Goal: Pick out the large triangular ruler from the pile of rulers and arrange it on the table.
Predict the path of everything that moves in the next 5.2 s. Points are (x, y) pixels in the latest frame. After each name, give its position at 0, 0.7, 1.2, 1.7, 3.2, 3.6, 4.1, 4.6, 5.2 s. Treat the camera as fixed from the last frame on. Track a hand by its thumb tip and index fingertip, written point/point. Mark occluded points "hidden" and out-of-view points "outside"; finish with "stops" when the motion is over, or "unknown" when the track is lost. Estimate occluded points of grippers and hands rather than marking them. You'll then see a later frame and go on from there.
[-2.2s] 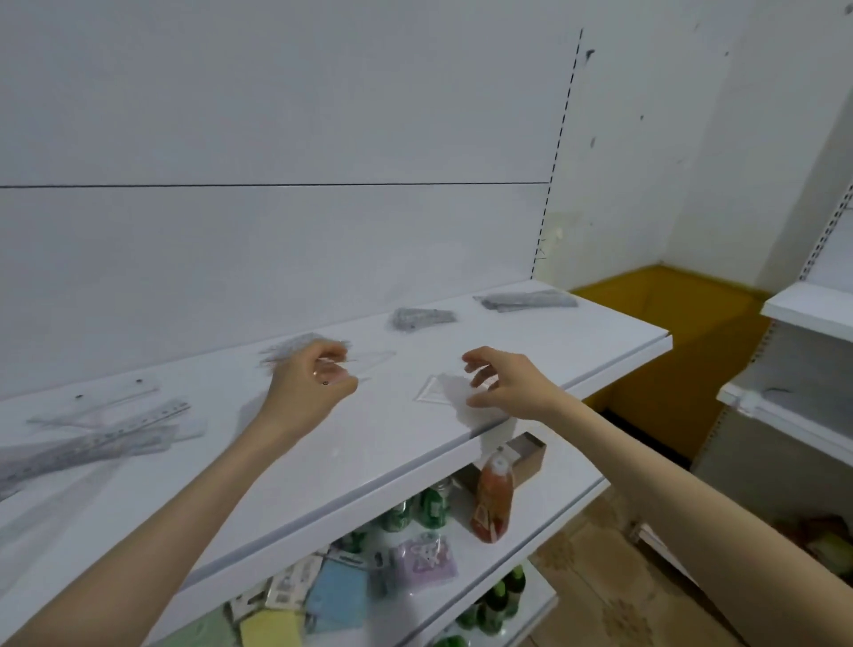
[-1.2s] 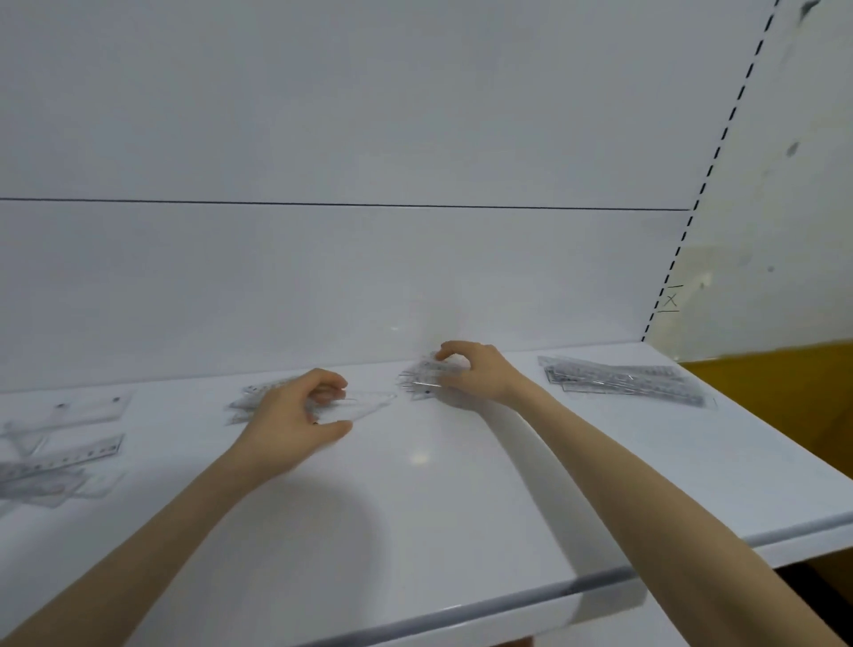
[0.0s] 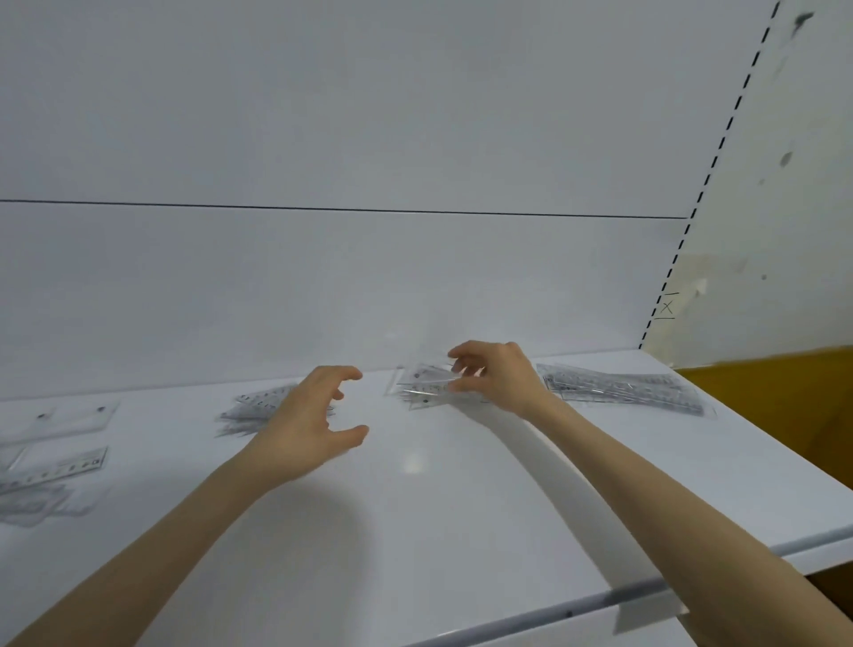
small clear triangular ruler: hidden hidden hidden hidden outside outside (28, 543) (318, 459) (261, 403)
clear numbered triangular ruler: hidden hidden hidden hidden outside outside outside (149, 471) (141, 449)
left hand: (368, 425)/(366, 379) (357, 461)/(365, 434) (53, 527)/(76, 498) outside outside outside outside (143, 498)/(156, 457) (135, 477)/(141, 436)
right hand: (446, 388)/(449, 360) (460, 411)/(452, 370) (229, 460)/(222, 418) outside outside outside (8, 522)/(52, 517) (302, 493)/(330, 439) (257, 423)/(272, 378)

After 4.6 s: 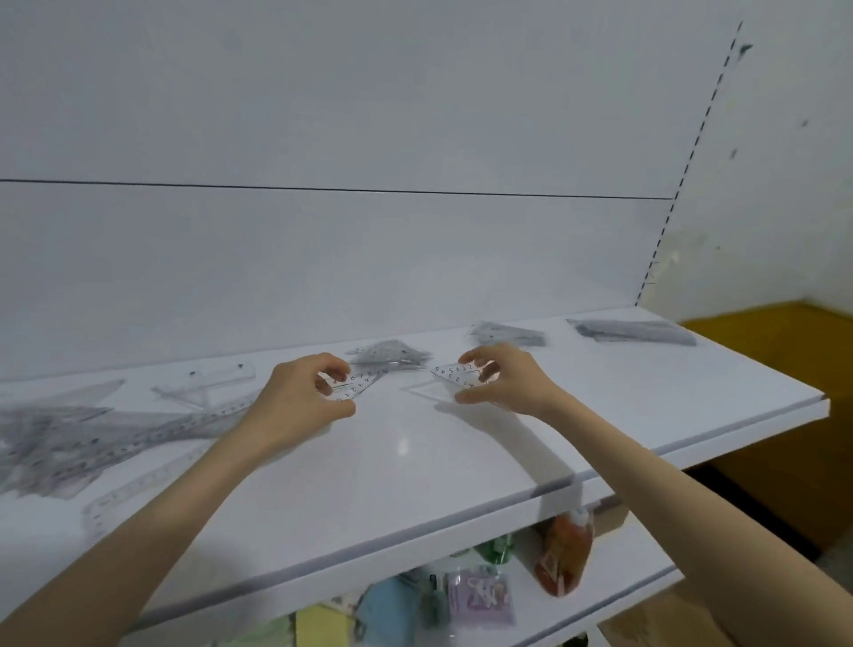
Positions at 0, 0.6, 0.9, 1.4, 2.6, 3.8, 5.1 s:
small clear triangular ruler: (457, 376) (374, 352) hidden hidden hidden hidden hidden
clear numbered triangular ruler: (349, 387) (326, 377) (358, 368) (507, 366) (504, 329) hidden hidden
clear straight ruler: (153, 435) (153, 435) (153, 435) (153, 435) (153, 435) (138, 453) (227, 431)
left hand: (348, 407)/(352, 376) (328, 396)/(322, 368) (356, 385)/(364, 350) (515, 381)/(519, 345) (413, 371)/(405, 363) outside (102, 384)/(158, 392)
right hand: (454, 399)/(459, 363) (379, 366)/(375, 334) (400, 359)/(384, 320) (533, 375)/(528, 360) (511, 335)/(495, 314) (146, 449)/(143, 430) (212, 395)/(184, 405)

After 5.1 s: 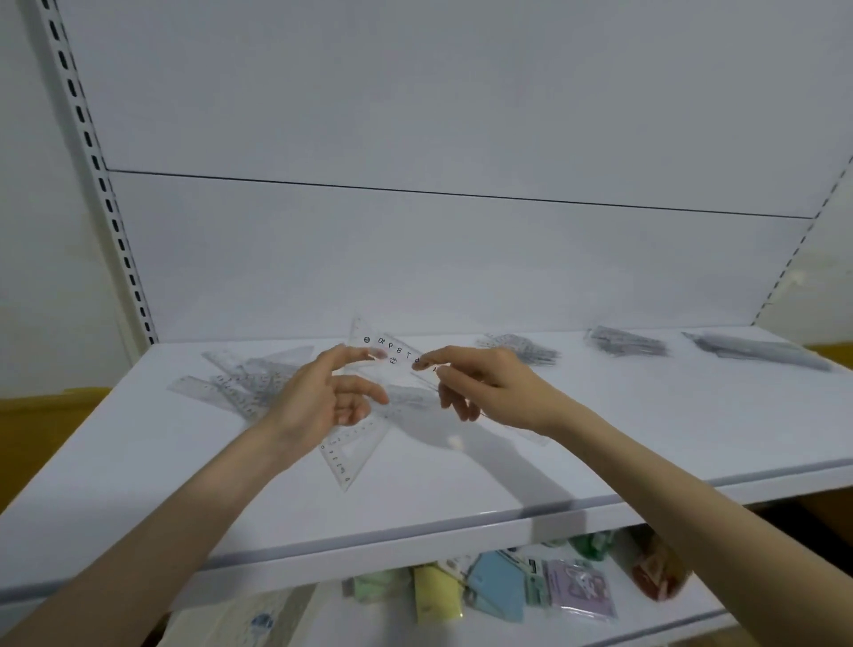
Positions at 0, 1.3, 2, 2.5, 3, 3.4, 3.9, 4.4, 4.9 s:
clear straight ruler: (433, 398) (851, 350) (794, 333) hidden hidden hidden hidden hidden hidden
small clear triangular ruler: (380, 351) (695, 364) (694, 361) (719, 369) (632, 374) (514, 343) (526, 339) hidden hidden
left hand: (351, 347)/(386, 359) (671, 373)/(686, 348) (671, 363)/(679, 343) (696, 376)/(706, 352) (626, 391)/(625, 378) (498, 416)/(515, 403) (455, 403)/(459, 400) (333, 424)/(336, 422) (266, 403)/(242, 359)
right hand: (438, 366)/(415, 372) (790, 384)/(780, 363) (764, 352)/(760, 344) (752, 368)/(734, 335) (645, 385)/(624, 346) (526, 354)/(511, 327) (534, 344)/(516, 320) (449, 389)/(431, 373) (345, 389)/(349, 379)

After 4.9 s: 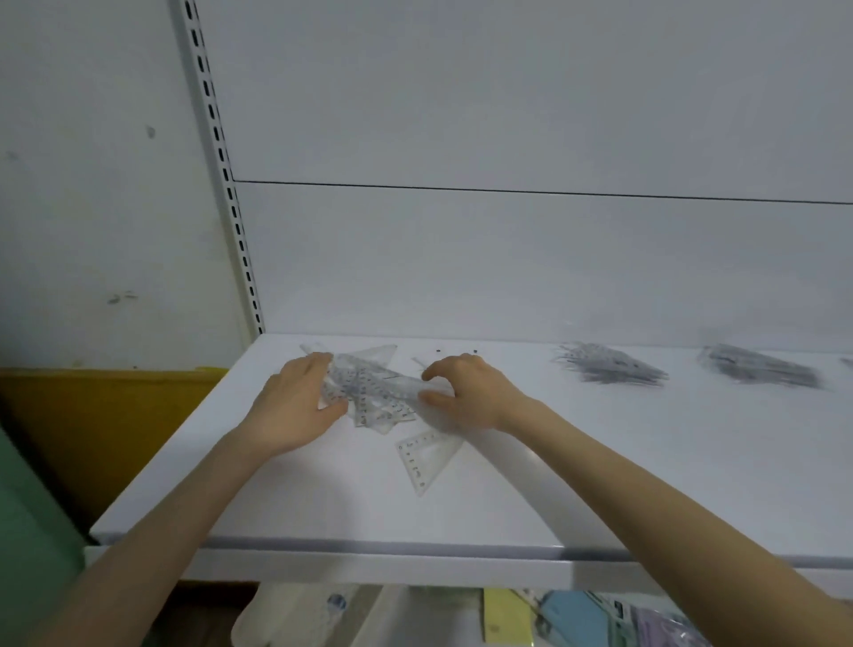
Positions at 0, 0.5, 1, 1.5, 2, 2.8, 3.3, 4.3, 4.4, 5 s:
large clear triangular ruler: hidden (368, 386) (363, 389) (461, 399) (598, 413) (840, 379) (753, 359) hidden hidden hidden
small clear triangular ruler: hidden (335, 389) (313, 369) (378, 381) (507, 375) (725, 394) (724, 383) (681, 326) (657, 334) hidden
left hand: (348, 396)/(330, 353) (346, 394)/(343, 369) (293, 369)/(296, 370) (350, 374)/(365, 380) (485, 393)/(485, 382) (706, 420)/(704, 394) (719, 403)/(705, 368) (598, 399)/(605, 384) (573, 403)/(583, 389) (438, 416)/(453, 407)
right hand: (422, 391)/(426, 381) (360, 420)/(389, 386) (378, 408)/(376, 380) (500, 397)/(485, 381) (646, 411)/(650, 397) outside (763, 371)/(758, 350) (708, 324)/(705, 323) (673, 335)/(669, 338) (586, 381)/(588, 375)

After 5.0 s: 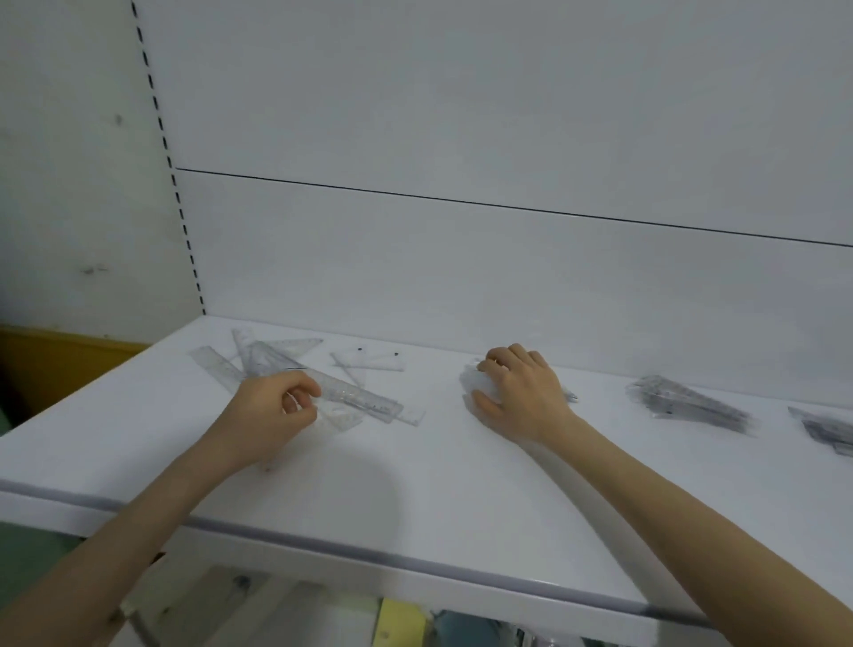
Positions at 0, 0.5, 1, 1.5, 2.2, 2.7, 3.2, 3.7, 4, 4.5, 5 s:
large clear triangular ruler: (287, 446) (287, 446) (294, 446) (299, 412) (446, 435) (585, 481) (697, 427) (704, 403) hidden hidden hidden
clear straight stencil ruler: hidden (268, 429) (235, 437) (251, 430) (376, 382) (490, 434) (643, 442) (711, 444) (837, 471) outside outside
left hand: (306, 409)/(320, 402) (228, 404)/(240, 398) (235, 398)/(284, 398) (253, 395)/(247, 391) (357, 399)/(374, 383) (468, 430)/(484, 402) (597, 442)/(607, 416) (645, 443)/(650, 417) (775, 478)/(775, 449) (721, 463)/(742, 450) (733, 460)/(739, 454)
right hand: (477, 395)/(490, 391) (306, 430)/(319, 398) (270, 462)/(301, 424) (321, 395)/(320, 398) (473, 467)/(485, 404) (618, 515)/(638, 462) (722, 458)/(716, 416) (734, 427)/(717, 405) (772, 483)/(755, 437) outside outside

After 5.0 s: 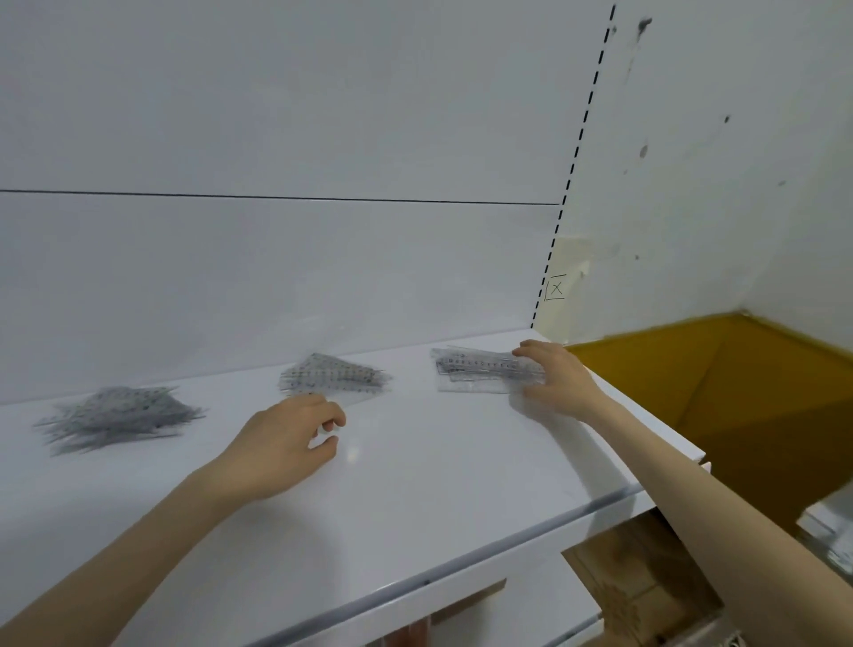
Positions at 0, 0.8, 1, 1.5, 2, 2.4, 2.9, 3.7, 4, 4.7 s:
clear straight stencil ruler: (482, 379) (487, 399) stops
left hand: (336, 430)/(346, 420) outside outside outside outside outside outside outside outside outside
right hand: (521, 388)/(514, 355) (153, 445)/(125, 422) outside outside outside outside outside outside outside (70, 536)/(47, 511)

